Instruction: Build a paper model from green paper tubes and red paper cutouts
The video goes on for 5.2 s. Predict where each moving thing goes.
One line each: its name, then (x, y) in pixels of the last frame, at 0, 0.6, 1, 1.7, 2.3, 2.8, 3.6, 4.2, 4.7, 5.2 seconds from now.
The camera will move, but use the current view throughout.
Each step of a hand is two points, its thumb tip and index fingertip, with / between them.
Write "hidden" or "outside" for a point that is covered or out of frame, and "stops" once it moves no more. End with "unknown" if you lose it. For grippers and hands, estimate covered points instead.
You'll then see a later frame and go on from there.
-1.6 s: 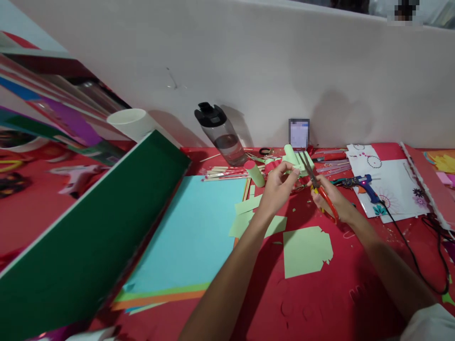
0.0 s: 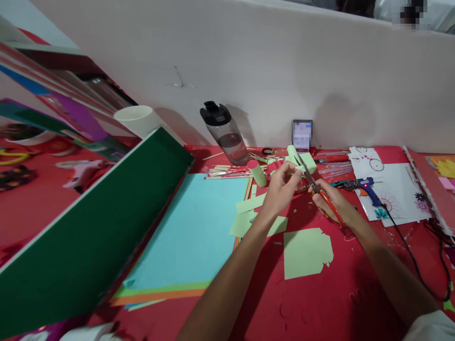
scissors with red and yellow handles: (318, 189) (318, 189) (318, 190) (319, 189) (318, 190) (318, 190) (318, 190) (317, 192) (318, 214) (313, 225)
small red paper cutout: (302, 173) (303, 172) (303, 173) (303, 173) (303, 174) (302, 174) (302, 173) (300, 172) (267, 167) hidden
left hand: (302, 170)/(298, 177) (303, 170)/(298, 177) (304, 167)/(299, 176) (305, 170)/(300, 175) (303, 171)/(299, 176) (302, 171)/(299, 176) (301, 171)/(298, 176) (302, 169)/(297, 177) (282, 157)/(275, 166) (291, 168)/(284, 175)
right hand: (310, 194)/(309, 195) (307, 196)/(311, 195) (308, 196)/(312, 196) (309, 194)/(311, 195) (310, 196)/(311, 196) (308, 196)/(311, 196) (307, 196)/(312, 197) (307, 199)/(312, 199) (317, 228)/(316, 218) (323, 215)/(317, 211)

